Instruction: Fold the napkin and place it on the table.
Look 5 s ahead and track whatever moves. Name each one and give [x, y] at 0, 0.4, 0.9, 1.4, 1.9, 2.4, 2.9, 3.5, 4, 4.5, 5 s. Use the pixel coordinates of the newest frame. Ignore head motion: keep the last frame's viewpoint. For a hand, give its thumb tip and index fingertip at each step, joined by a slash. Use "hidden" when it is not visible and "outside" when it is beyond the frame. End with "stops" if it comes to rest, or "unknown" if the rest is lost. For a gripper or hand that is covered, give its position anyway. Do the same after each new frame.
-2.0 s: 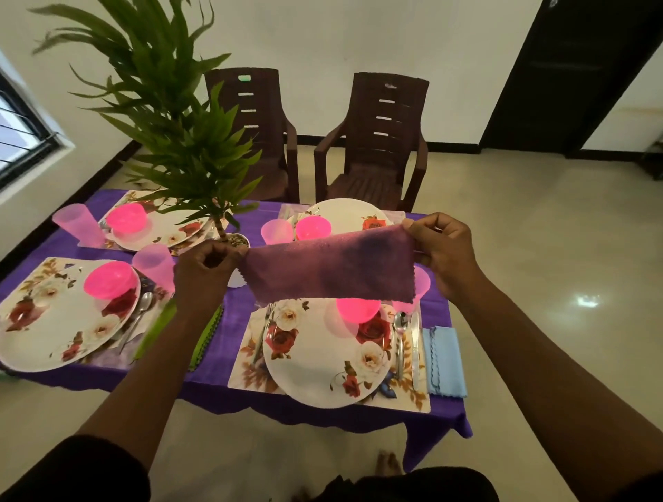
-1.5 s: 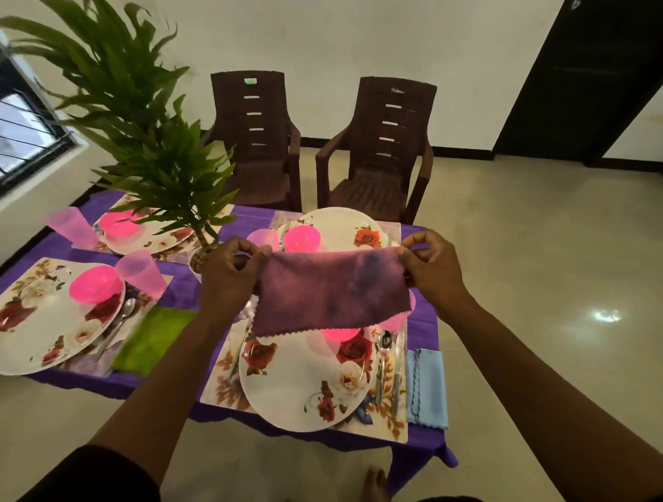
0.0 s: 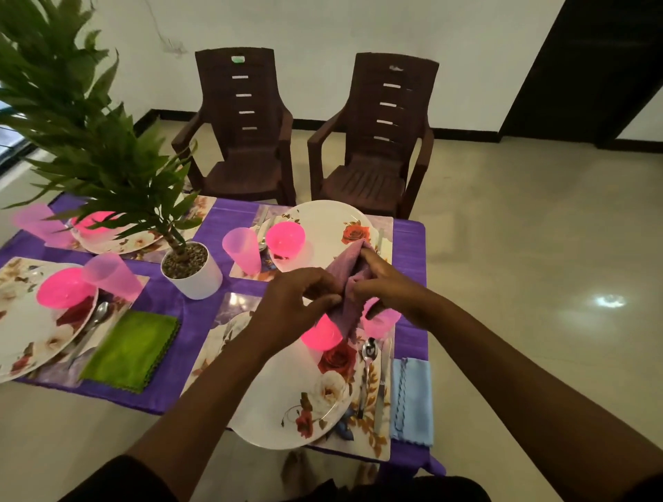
mauve cloth napkin: [350, 286] [352, 294] [331, 265] [323, 300] [419, 302] [553, 297] [537, 229] [447, 146] [407, 124] [369, 125] [308, 140]
left hand: [337, 299]/[339, 291] [338, 294]/[332, 283] [348, 304]/[343, 294] [327, 264]/[330, 241] [406, 253]/[404, 271] [482, 256]/[482, 268] [481, 205]/[472, 218] [407, 139]/[408, 153] [365, 140]/[364, 150] [345, 148]/[334, 160] [309, 176]/[296, 186]
right hand: [347, 293]/[349, 247] [351, 272]/[347, 249] [347, 247]/[341, 241] [357, 285]/[332, 257] [435, 281]/[439, 254] [540, 284]/[530, 262] [534, 210]/[534, 214] [440, 146]/[429, 154] [394, 122]/[383, 140] [340, 134]/[328, 132] [282, 161]/[270, 160]

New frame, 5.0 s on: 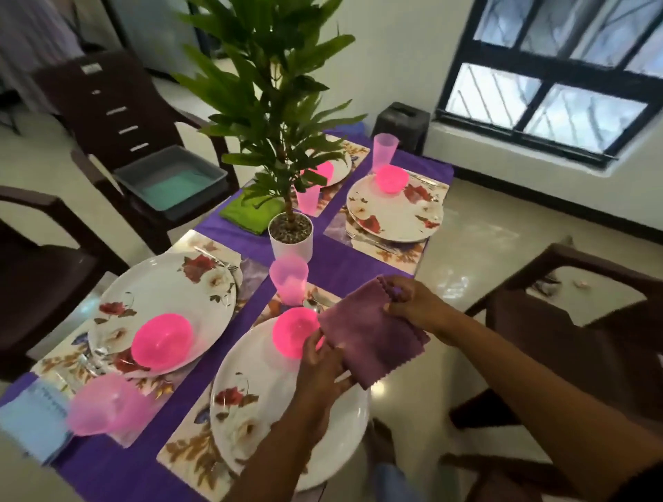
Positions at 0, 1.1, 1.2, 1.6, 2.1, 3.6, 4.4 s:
mauve cloth napkin: [371, 331] [346, 288] [347, 289] [345, 288] [343, 284] [363, 258] [363, 258]
left hand: [343, 343]/[333, 323] [362, 275]/[349, 270] [360, 275]/[344, 269] [375, 286]/[355, 270] [376, 277]/[359, 257] outside outside
right hand: [381, 306]/[372, 286] [362, 253]/[349, 245] [359, 253]/[347, 242] [360, 271]/[348, 256] [359, 266]/[350, 253] outside outside

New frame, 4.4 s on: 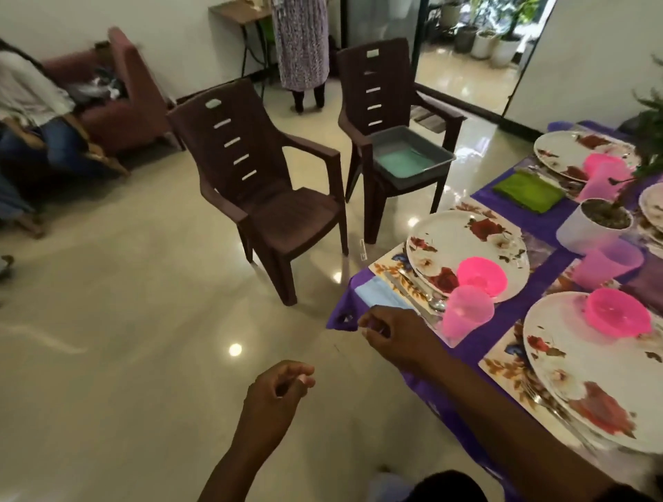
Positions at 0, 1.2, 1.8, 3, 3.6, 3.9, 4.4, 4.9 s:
teal cloth napkin: [404, 162] [404, 162] [404, 162] [404, 162] [406, 177] [408, 175] [406, 167] [417, 144]
left hand: [304, 377]/[314, 369] [329, 166]/[337, 163] [378, 137]/[384, 135] [426, 133]/[424, 139] [419, 145]/[421, 146] [420, 146]/[420, 146] [415, 130]/[411, 130] [416, 121]/[415, 125]
right hand: [362, 330]/[359, 325] [374, 179]/[373, 180] [413, 142]/[414, 144] [434, 138]/[434, 139] [429, 154]/[427, 154] [428, 150]/[430, 146] [422, 148]/[424, 151] [437, 118]/[436, 126]

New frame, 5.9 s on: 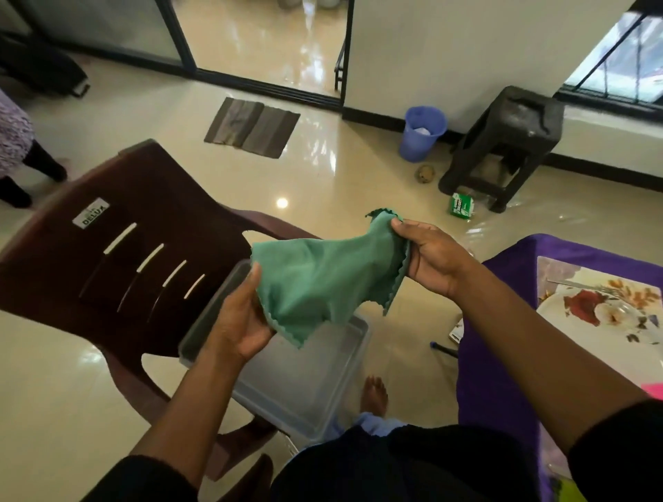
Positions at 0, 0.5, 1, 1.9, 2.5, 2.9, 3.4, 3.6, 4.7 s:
teal cloth napkin: [326, 274] [360, 265] [415, 283] outside outside outside outside outside outside
left hand: [263, 262]/[285, 260] [272, 249]/[283, 241] [331, 264]/[335, 249] [536, 401]/[547, 397] outside outside outside outside/[652, 375] [657, 455]/outside
right hand: [392, 224]/[379, 228] [443, 244]/[446, 234] [489, 284]/[487, 265] outside outside outside outside outside outside

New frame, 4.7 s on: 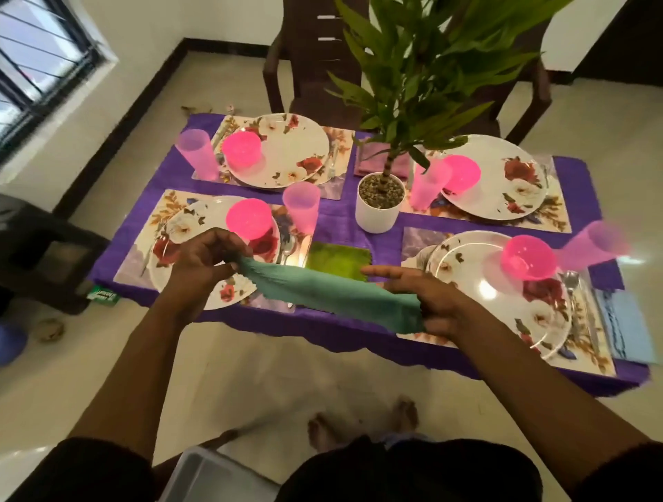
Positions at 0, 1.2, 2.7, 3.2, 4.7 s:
teal cloth napkin: [329, 293] [540, 259] [608, 270] [412, 269] [191, 181]
left hand: [233, 272]/[242, 252] [443, 218]/[464, 212] [533, 292]/[520, 246] [410, 242]/[418, 231] [158, 180]/[158, 170]
right hand: [376, 288]/[362, 273] [627, 265]/[634, 243] [580, 227]/[578, 221] [433, 180]/[428, 174] [212, 158]/[211, 151]

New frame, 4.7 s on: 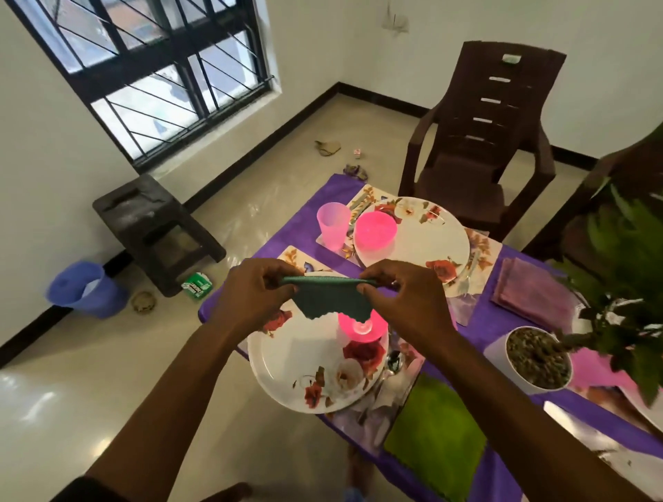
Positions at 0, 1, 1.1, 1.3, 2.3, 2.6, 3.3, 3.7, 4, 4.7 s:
teal cloth napkin: [328, 295] [279, 224] [276, 227] [277, 224] [240, 203] [216, 189] [257, 180] [288, 166] [325, 173] [336, 192]
left hand: [296, 280]/[298, 268] [257, 196]/[258, 200] [253, 191]/[255, 196] [251, 185]/[253, 193] [237, 159]/[236, 166] [227, 147]/[227, 154] [263, 167]/[275, 169] [307, 133]/[306, 155] [333, 144]/[338, 168] [346, 179]/[366, 182]
right hand: [360, 284]/[362, 274] [313, 182]/[311, 189] [310, 186]/[310, 193] [313, 191]/[313, 199] [268, 184]/[271, 192] [218, 185]/[243, 181] [267, 175]/[273, 185] [298, 168]/[308, 169] [325, 174]/[338, 176] [329, 208]/[331, 210]

